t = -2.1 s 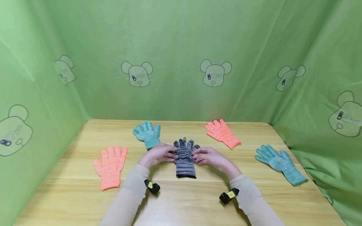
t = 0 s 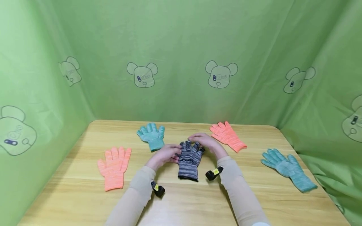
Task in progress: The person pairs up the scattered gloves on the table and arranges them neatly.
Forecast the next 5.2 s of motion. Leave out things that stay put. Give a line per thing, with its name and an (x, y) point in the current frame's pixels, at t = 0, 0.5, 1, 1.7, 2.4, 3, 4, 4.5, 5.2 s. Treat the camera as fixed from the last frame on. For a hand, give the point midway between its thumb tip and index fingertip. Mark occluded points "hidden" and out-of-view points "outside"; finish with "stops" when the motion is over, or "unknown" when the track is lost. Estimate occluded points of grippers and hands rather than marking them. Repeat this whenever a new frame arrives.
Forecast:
left hand: (190, 148) (190, 149) (190, 148) (189, 147) (189, 147) (189, 147) (185, 145) (188, 154) (190, 156)
right hand: (198, 138) (197, 138) (198, 139) (207, 141) (208, 140) (212, 142) (212, 142) (212, 155) (209, 162)

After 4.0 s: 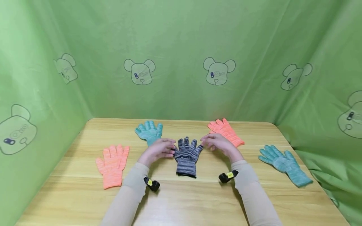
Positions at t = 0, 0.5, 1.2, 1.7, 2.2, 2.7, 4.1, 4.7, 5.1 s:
left hand: (184, 143) (186, 151) (188, 153) (187, 154) (188, 148) (189, 148) (174, 143) (144, 141) (130, 138)
right hand: (211, 140) (210, 152) (207, 159) (208, 158) (206, 146) (197, 143) (215, 140) (193, 143) (179, 144)

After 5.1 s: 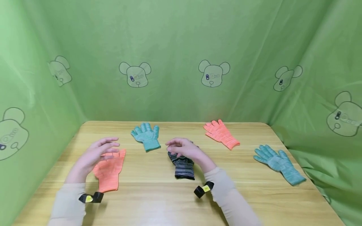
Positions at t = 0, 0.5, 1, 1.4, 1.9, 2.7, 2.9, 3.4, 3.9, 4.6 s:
orange knit glove: (109, 169) (109, 169) (109, 169) (109, 169) (109, 171) (119, 171) (123, 171) (126, 173) stops
left hand: (127, 140) (115, 142) (109, 148) (107, 153) (104, 157) (117, 156) (122, 155) (127, 155) (124, 155) (125, 158)
right hand: (176, 146) (157, 150) (138, 162) (127, 182) (125, 194) (137, 194) (140, 195) (139, 200) (143, 190) (146, 187)

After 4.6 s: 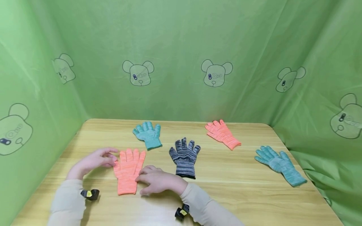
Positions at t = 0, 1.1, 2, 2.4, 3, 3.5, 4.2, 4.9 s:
orange knit glove: (128, 171) (137, 169) (142, 166) stops
left hand: (127, 156) (136, 152) (141, 151) (141, 147) (153, 141) (156, 141) (164, 139) (187, 132)
right hand: (147, 185) (154, 179) (159, 176) (165, 170) (184, 162) (186, 167) (195, 155) (223, 138)

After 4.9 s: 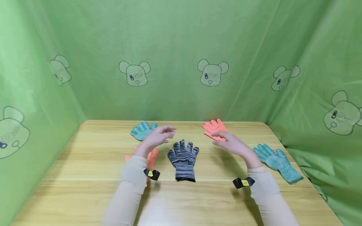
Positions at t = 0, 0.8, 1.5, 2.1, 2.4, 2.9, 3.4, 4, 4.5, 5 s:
orange knit glove: (218, 131) (218, 131) (219, 133) (218, 134) (219, 134) (219, 135) (219, 136) (210, 136) (198, 138) (183, 140)
left hand: (184, 131) (209, 128) (215, 133) (218, 135) (218, 136) (218, 136) (218, 134) (208, 132) (194, 132) (180, 134)
right hand: (220, 137) (236, 128) (240, 134) (237, 137) (237, 138) (235, 138) (234, 138) (225, 139) (214, 140) (199, 142)

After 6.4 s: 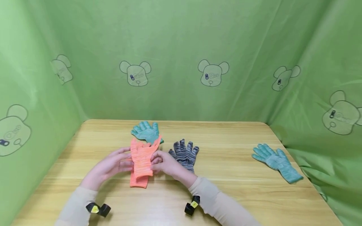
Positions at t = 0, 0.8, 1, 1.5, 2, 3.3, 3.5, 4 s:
orange knit glove: (143, 157) (140, 163) stops
right hand: (160, 164) (157, 170) (158, 171) (158, 174) (161, 171) (161, 163) stops

